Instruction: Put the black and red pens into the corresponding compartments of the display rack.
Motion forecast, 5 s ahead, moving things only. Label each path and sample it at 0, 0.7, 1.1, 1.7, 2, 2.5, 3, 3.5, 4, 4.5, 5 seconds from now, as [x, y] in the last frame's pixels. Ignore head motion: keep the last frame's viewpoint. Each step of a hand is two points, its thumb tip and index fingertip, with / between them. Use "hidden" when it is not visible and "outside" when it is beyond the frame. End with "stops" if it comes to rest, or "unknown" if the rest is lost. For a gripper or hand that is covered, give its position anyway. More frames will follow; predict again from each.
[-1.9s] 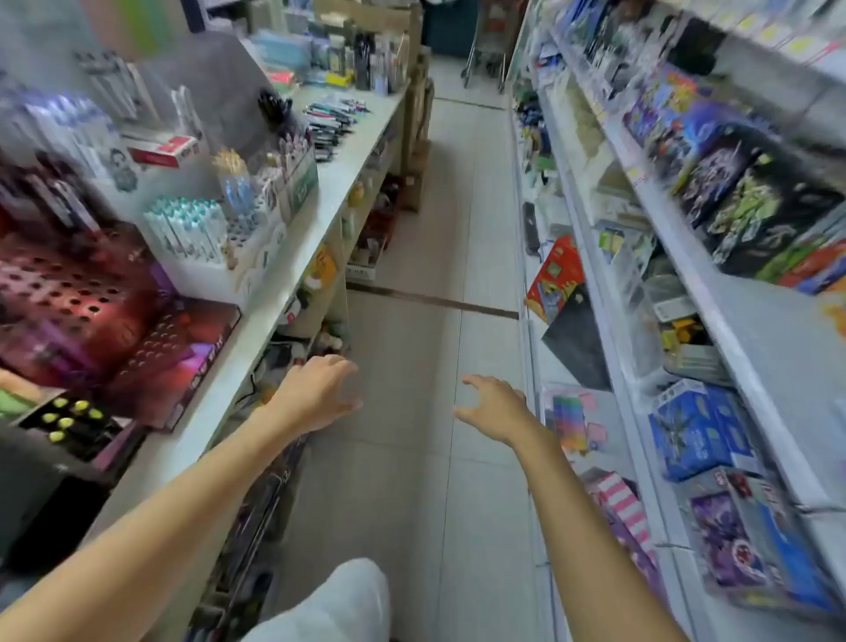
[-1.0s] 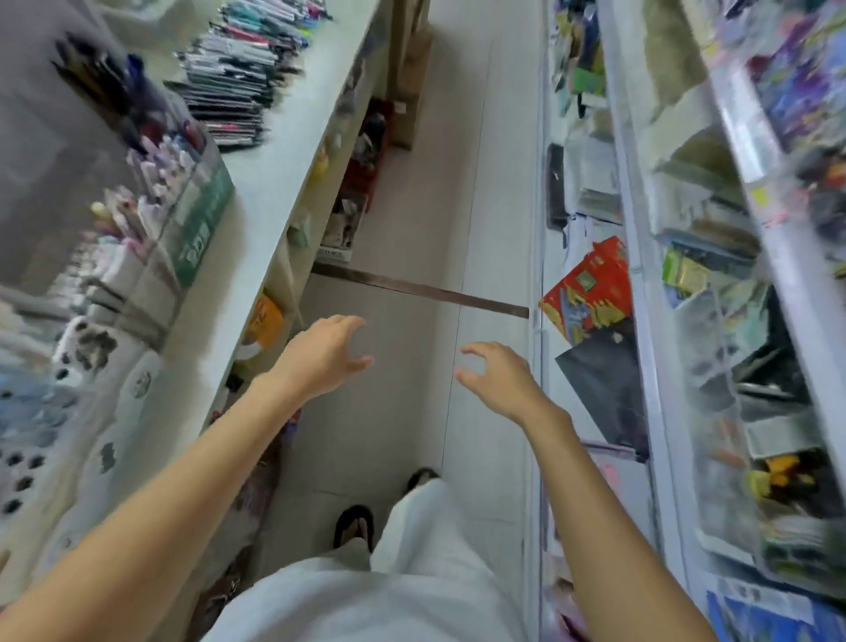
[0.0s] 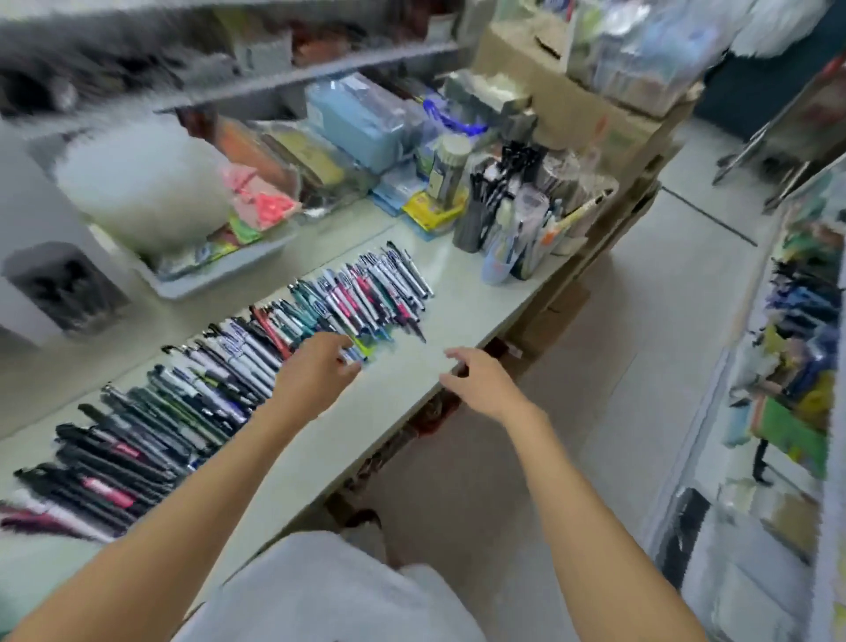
pile of assorted pens: [238, 371] [270, 349] [256, 357] [262, 348] [266, 340] [274, 328] [274, 335] [270, 340] [270, 341] [261, 338] [268, 344]
handful of black, red and white pens: hidden hidden hidden hidden hidden hidden hidden hidden hidden [165, 395] [100, 317]
left hand: [360, 363]/[350, 349] [148, 398]/[84, 427] [114, 419]/[28, 480] [209, 355]/[113, 410] [245, 326]/[154, 377] [267, 311]/[181, 353] [202, 350]/[140, 373] [192, 364]/[128, 414] [198, 367]/[175, 395] [164, 372]/[158, 385] [94, 289]/[95, 300]
right hand: [440, 375]/[444, 355] [364, 284]/[385, 251] [364, 270]/[392, 256] [304, 299]/[345, 265] [279, 306]/[325, 271] [283, 303]/[327, 267] [309, 292]/[331, 265] [272, 300]/[285, 261] [239, 321]/[250, 278] [226, 311]/[233, 268] [194, 283]/[180, 311]

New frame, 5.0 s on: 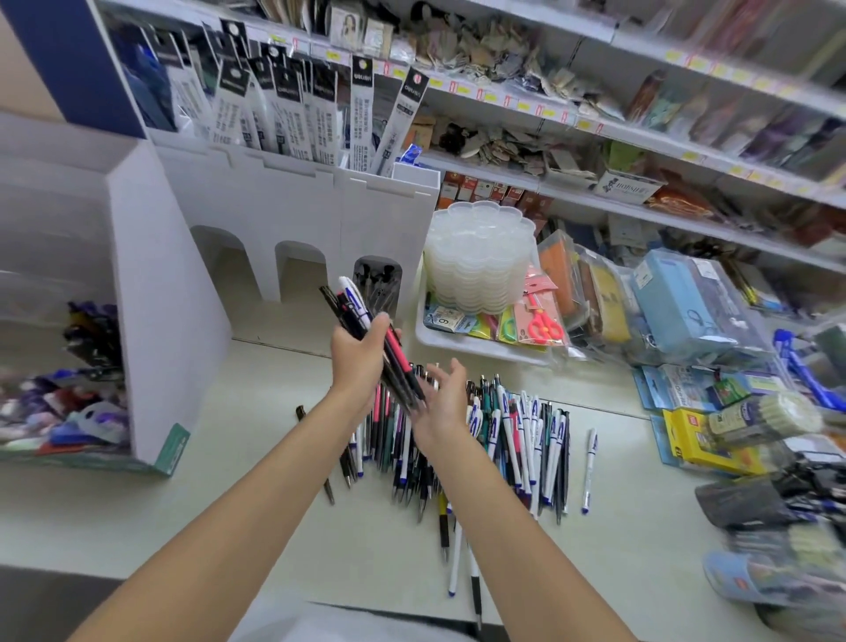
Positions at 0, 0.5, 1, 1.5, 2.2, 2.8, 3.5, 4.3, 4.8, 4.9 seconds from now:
handful of black, red and white pens: [374, 342] [363, 337] [236, 299] outside outside outside outside outside outside outside
pair of red and black pens: hidden hidden [283, 306] outside outside hidden hidden hidden hidden hidden
white pen with blue clip: [357, 307] [367, 345] [117, 309] hidden hidden hidden hidden hidden hidden hidden
left hand: [388, 323]/[382, 328] [398, 373]/[400, 366] [268, 334]/[286, 336] outside outside outside outside outside outside outside
right hand: [445, 362]/[418, 369] [387, 328]/[402, 290] [265, 288]/[292, 229] outside outside outside outside outside outside outside

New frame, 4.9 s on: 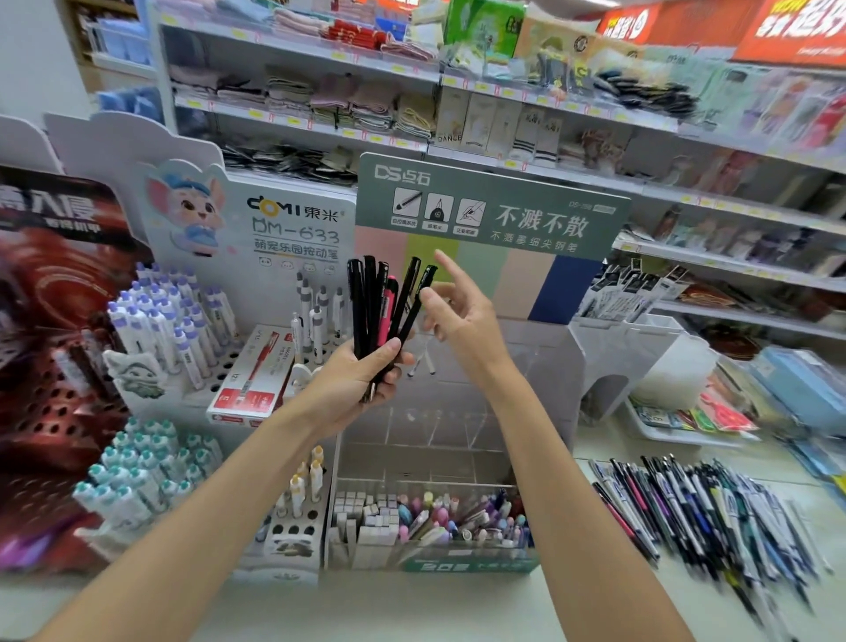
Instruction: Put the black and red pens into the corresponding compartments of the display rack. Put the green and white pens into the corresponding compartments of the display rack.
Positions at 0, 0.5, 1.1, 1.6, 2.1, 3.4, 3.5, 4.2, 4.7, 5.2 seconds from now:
handful of black, red and white pens: [377, 311] [387, 308] [424, 321] [413, 324] [416, 324] hidden hidden hidden hidden hidden
few black pens: [414, 299] [537, 278] [503, 354] stops
pair of black pens: hidden hidden [439, 296] [517, 280] [495, 320] hidden hidden [487, 324] stops
black capped pen: hidden hidden hidden [409, 314] [412, 314] [462, 323] [464, 325] [485, 323] [496, 320] [496, 320]
red and black pen: [386, 314] [404, 308] [451, 329] [443, 328] [445, 326] [453, 310] [451, 315] [420, 314] [431, 268] [365, 316]
left hand: [400, 342]/[409, 340] [410, 337]/[425, 339] [443, 346]/[453, 360] [433, 345]/[448, 353] [437, 343]/[454, 348] [449, 347]/[459, 338] [447, 349]/[458, 342] [412, 343]/[426, 333] [385, 365]/[382, 351] [434, 411]/[438, 408]
right hand: [422, 291]/[433, 250] [544, 264]/[570, 236] [439, 295]/[451, 253] [556, 259]/[571, 240] [489, 320]/[505, 297] [478, 300]/[491, 274] [481, 302]/[491, 279] [486, 309]/[499, 287] [445, 258]/[462, 232] [503, 358]/[502, 327]

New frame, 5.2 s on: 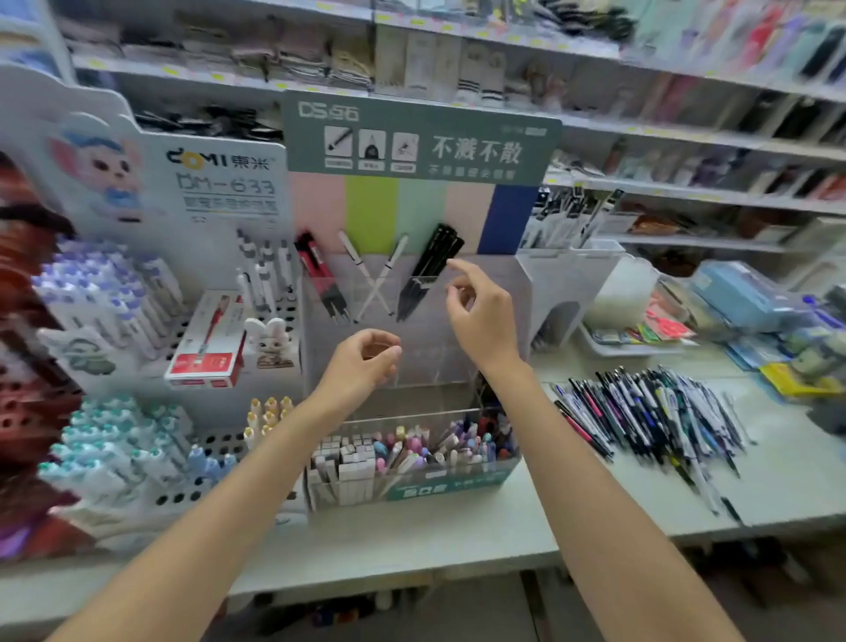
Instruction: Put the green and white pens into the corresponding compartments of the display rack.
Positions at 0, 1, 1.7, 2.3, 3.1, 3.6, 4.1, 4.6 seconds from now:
pile of assorted pens: [650, 417] [673, 416] [665, 416] [676, 416] stops
handful of mixed pens including green: hidden hidden [581, 408] [578, 401] [631, 352] [625, 348] [531, 296] [468, 288]
left hand: [396, 350]/[399, 346] [586, 440]/[552, 440] [604, 418]/[577, 421] [591, 407]/[584, 403] [648, 344]/[639, 344] [667, 368]/[649, 361] [558, 330]/[552, 320] [490, 325]/[498, 310]
right hand: [456, 292]/[452, 263] [669, 408]/[660, 392] [649, 401]/[637, 379] [652, 395]/[644, 369] [654, 357]/[623, 374] [646, 327]/[622, 328] [554, 268]/[544, 244] [501, 259]/[494, 236]

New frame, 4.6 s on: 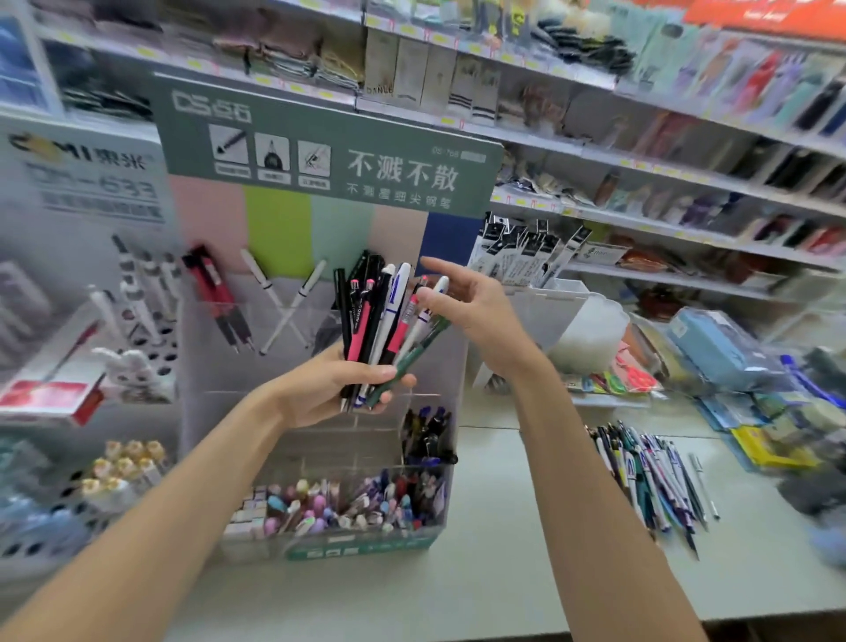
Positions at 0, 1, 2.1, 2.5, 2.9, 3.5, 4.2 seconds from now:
handful of mixed pens including green: [377, 328] [327, 335] [212, 314] [207, 317] [250, 323] [276, 323] [223, 307]
few white pens with blue clips: [426, 307] [347, 305] [309, 246] [271, 308] [257, 283] stops
two slim black pens: hidden hidden hidden hidden [253, 280] [270, 265] [386, 237]
pair of white pens with blue clips: hidden hidden [191, 311] [188, 312] [240, 319] [278, 325] [228, 302]
left hand: [395, 375]/[413, 356] [348, 384]/[367, 360] [236, 359]/[255, 341] [236, 358]/[252, 336] [280, 371]/[301, 346] [303, 375]/[321, 359] [260, 336]/[270, 318]
right hand: [418, 297]/[417, 269] [349, 300]/[366, 319] [361, 210]/[349, 212] [290, 273]/[303, 256] [298, 235]/[298, 248] [278, 277]/[275, 267] [438, 207]/[435, 207]

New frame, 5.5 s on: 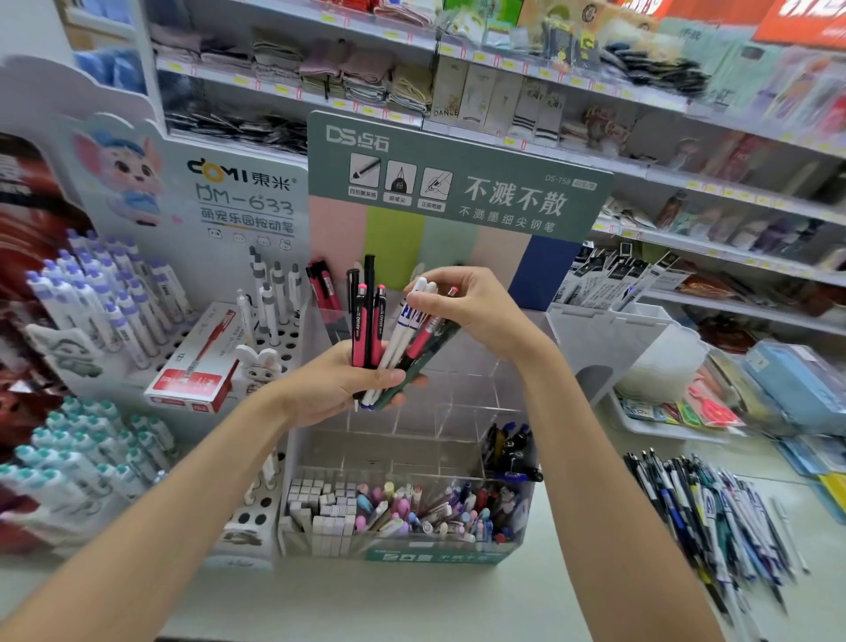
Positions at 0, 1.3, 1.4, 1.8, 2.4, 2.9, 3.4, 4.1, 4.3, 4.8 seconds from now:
handful of mixed pens including green: [373, 331] [339, 330] [351, 328] [381, 336] [274, 311] [272, 311] [220, 296] [248, 288] [248, 288] [315, 297]
pair of white pens with blue clips: [402, 334] [411, 300] [411, 300] [411, 300] [411, 300] [411, 300] [411, 300] [411, 300] [411, 300] hidden
few red and black pens: hidden [337, 332] [348, 325] [388, 333] [282, 314] [285, 314] [398, 227] [319, 278] [310, 286] [310, 286]
left hand: [404, 379]/[420, 360] [367, 381]/[388, 363] [380, 373]/[399, 354] [410, 369]/[423, 363] [328, 358]/[326, 361] [332, 361]/[343, 352] [252, 318]/[263, 290] [275, 319]/[288, 290] [275, 319]/[289, 291] [344, 316]/[371, 309]
right hand: [407, 301]/[406, 297] [430, 243]/[420, 230] [429, 294]/[421, 279] [378, 318]/[393, 283] [280, 314]/[284, 267] [283, 306]/[286, 269] [417, 200]/[437, 168] [323, 271]/[341, 237] [315, 295]/[330, 241] [374, 254]/[363, 241]

